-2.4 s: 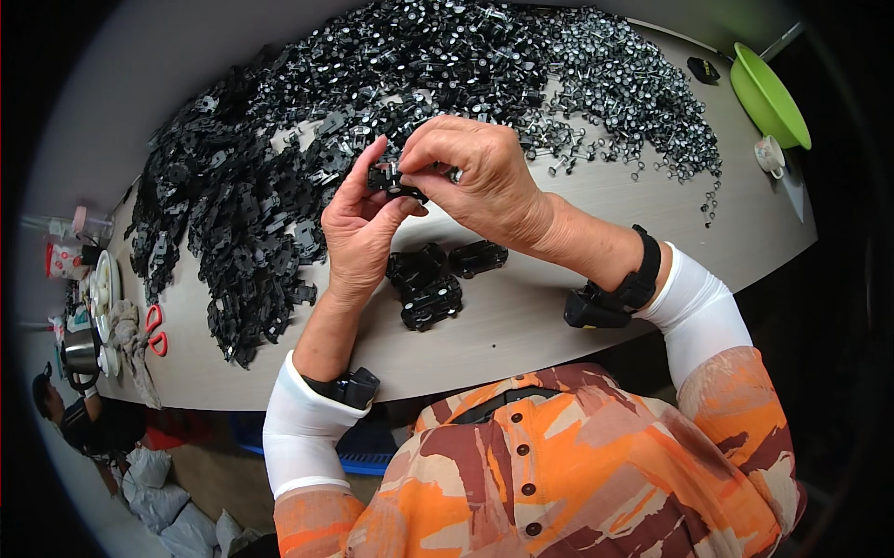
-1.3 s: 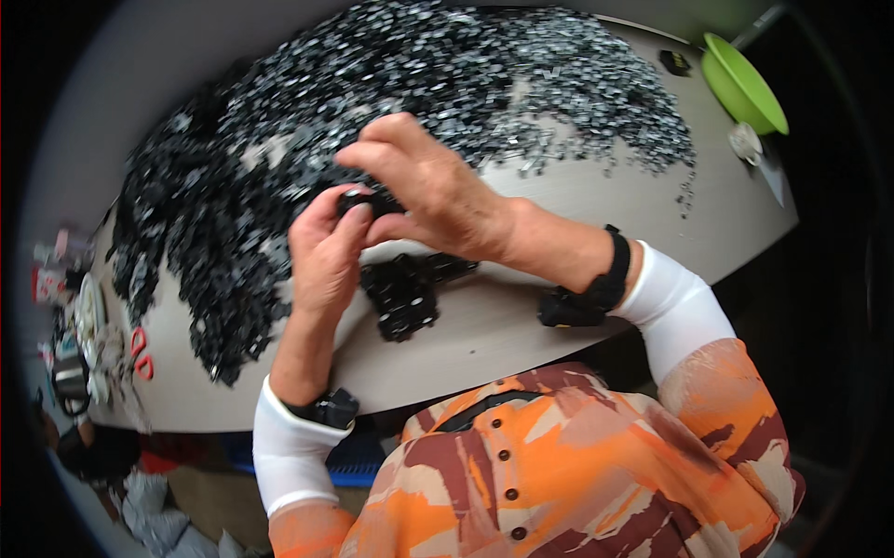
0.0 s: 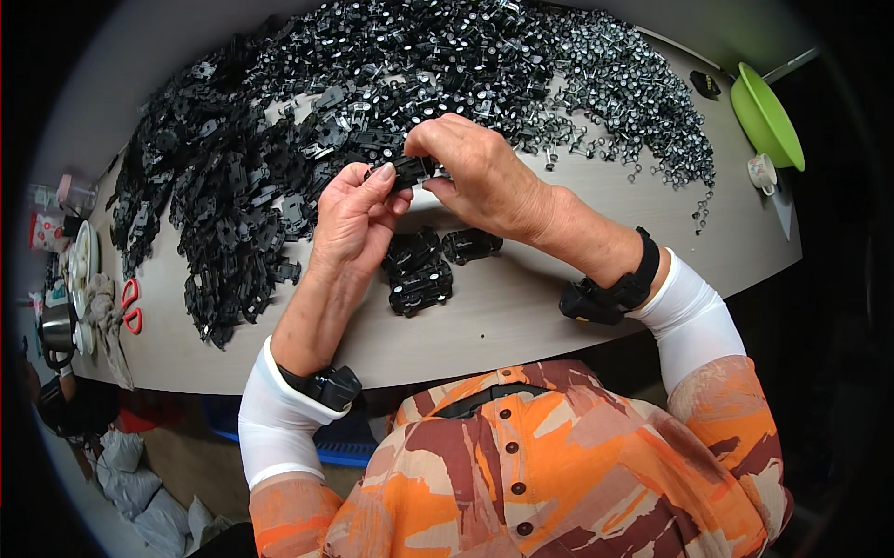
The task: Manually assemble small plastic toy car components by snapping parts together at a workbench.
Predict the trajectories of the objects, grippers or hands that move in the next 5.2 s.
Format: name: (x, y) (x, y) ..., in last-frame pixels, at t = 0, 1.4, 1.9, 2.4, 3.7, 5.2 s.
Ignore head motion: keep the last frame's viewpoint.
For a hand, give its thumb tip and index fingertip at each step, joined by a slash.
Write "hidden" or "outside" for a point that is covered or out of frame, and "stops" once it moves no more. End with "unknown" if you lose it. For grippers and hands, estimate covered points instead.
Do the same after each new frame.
black toy car chassis: (405, 172) (421, 208) stops
black toy car chassis: hidden hidden (394, 145) (371, 149) (402, 165) (389, 182)
left hand: (384, 168)/(373, 179) (289, 169)/(278, 160) (356, 151)/(361, 130) (357, 156)/(367, 123) (403, 178)/(400, 130) (376, 167)/(384, 156)
right hand: (435, 178)/(420, 154) (437, 189)/(427, 184) (432, 157)/(431, 148) (440, 144)/(427, 131) (498, 164)/(503, 154) (565, 152)/(565, 145)

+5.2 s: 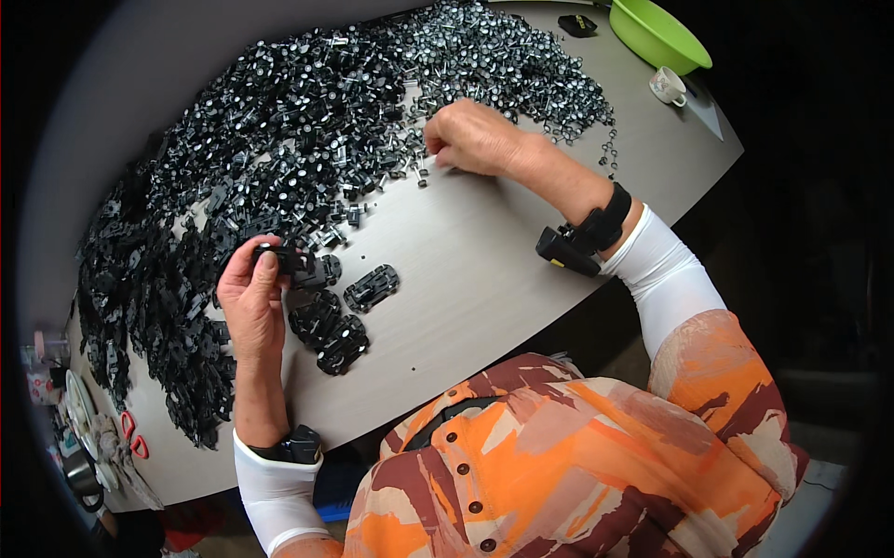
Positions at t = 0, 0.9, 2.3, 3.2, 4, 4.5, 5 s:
black toy car chassis: (317, 272) (317, 272) (321, 321) hidden hidden hidden hidden
bunch of assembled toy car chassis: (339, 321) (339, 321) (341, 350) hidden hidden hidden hidden
black toy car chassis: hidden hidden hidden hidden hidden (309, 231) (316, 255)
left hand: (267, 252)/(272, 238) (285, 252)/(278, 259) (294, 300)/(303, 277) (207, 401)/(202, 386) (268, 299)/(245, 289) (302, 231)/(292, 219) (307, 246)/(311, 237)
right hand: (442, 157)/(440, 151) (323, 241)/(288, 220) (400, 353)/(318, 301) (295, 400)/(272, 402) (336, 290)/(325, 279) (321, 237)/(333, 240) (452, 153)/(451, 147)

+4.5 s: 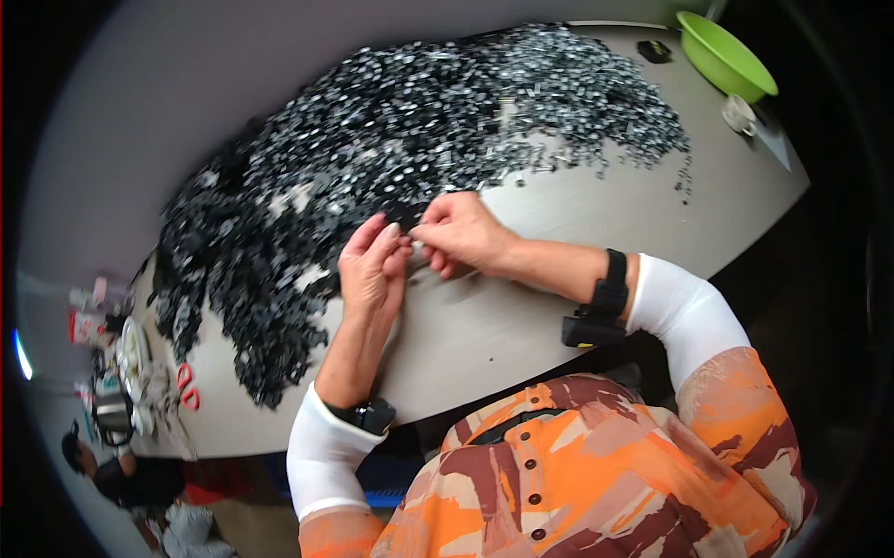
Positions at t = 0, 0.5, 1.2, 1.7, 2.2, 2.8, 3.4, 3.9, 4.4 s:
black toy car chassis: (400, 227) (407, 247) (428, 252) (427, 252) (431, 242) (444, 251) (410, 252) (378, 246) (372, 244)
small axle with wheels: hidden (527, 168) (525, 188) (507, 195) (452, 216) (454, 243) hidden hidden hidden
left hand: (393, 226)/(383, 215) (398, 240)/(402, 232) (420, 249)/(423, 241) (418, 252)/(425, 246) (421, 243)/(427, 238) (433, 251)/(438, 249) (412, 256)/(409, 234) (375, 246)/(381, 233) (368, 250)/(373, 227)
right hand: (411, 234)/(422, 238) (533, 170)/(532, 163) (540, 199)/(515, 184) (519, 210)/(497, 193) (461, 232)/(445, 209) (462, 261)/(442, 234) (435, 265)/(429, 240) (467, 216)/(461, 216) (451, 231)/(442, 223)

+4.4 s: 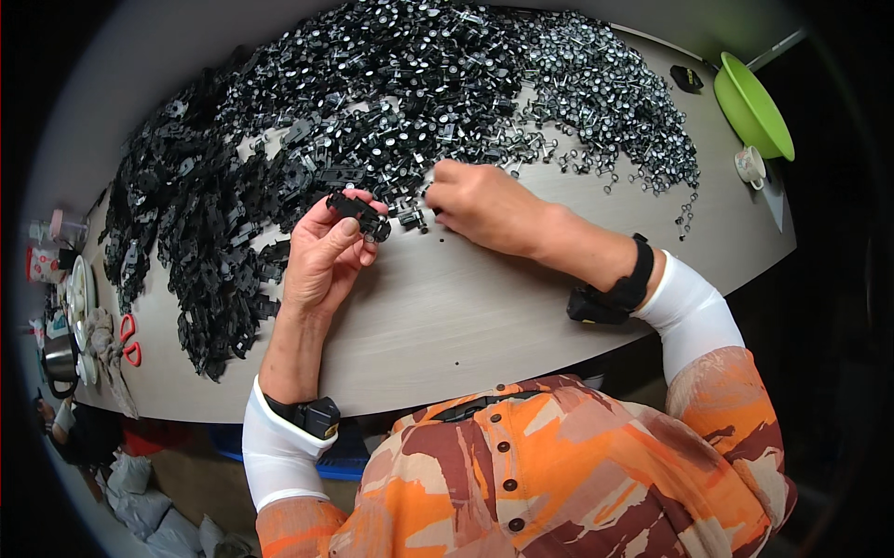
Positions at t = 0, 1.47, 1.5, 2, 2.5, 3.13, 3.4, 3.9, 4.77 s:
black toy car chassis: (358, 216) (369, 235) (366, 232) (357, 294) (352, 304) stops
black toy car chassis: hidden hidden hidden hidden hidden hidden (228, 193) (319, 174) (321, 188)
small wheeled motor unit: (433, 206) (387, 245) (382, 243) hidden hidden hidden hidden hidden hidden
small wheeled motor unit: hidden (446, 193) (446, 193) (407, 221) (441, 226) (435, 206) (438, 197) (333, 201) (350, 206)
left hand: (350, 220)/(360, 192) (372, 221)/(379, 215) (368, 219)/(374, 213) (370, 292)/(364, 266) (280, 215)/(279, 211) (283, 222)/(272, 213) (225, 195)/(224, 187) (311, 173)/(307, 169) (301, 199)/(314, 157)
right hand: (445, 213)/(438, 203) (422, 179)/(427, 163) (436, 157)/(441, 142) (410, 238)/(411, 214) (447, 220)/(451, 215) (448, 206)/(446, 194) (441, 200)/(439, 187) (341, 203)/(337, 196) (361, 210)/(351, 208)

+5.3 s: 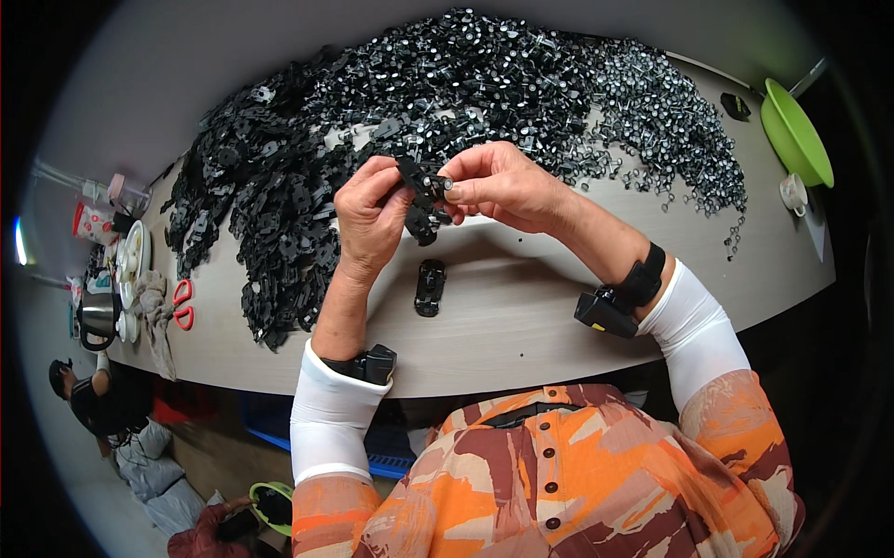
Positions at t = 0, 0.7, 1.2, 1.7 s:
left hand: (414, 185)/(416, 170) (413, 183)/(413, 154) (404, 180)/(416, 150) (439, 193)/(429, 149)
right hand: (448, 191)/(439, 194) (460, 194)/(451, 189) (457, 195)/(451, 191) (458, 171)/(461, 173)

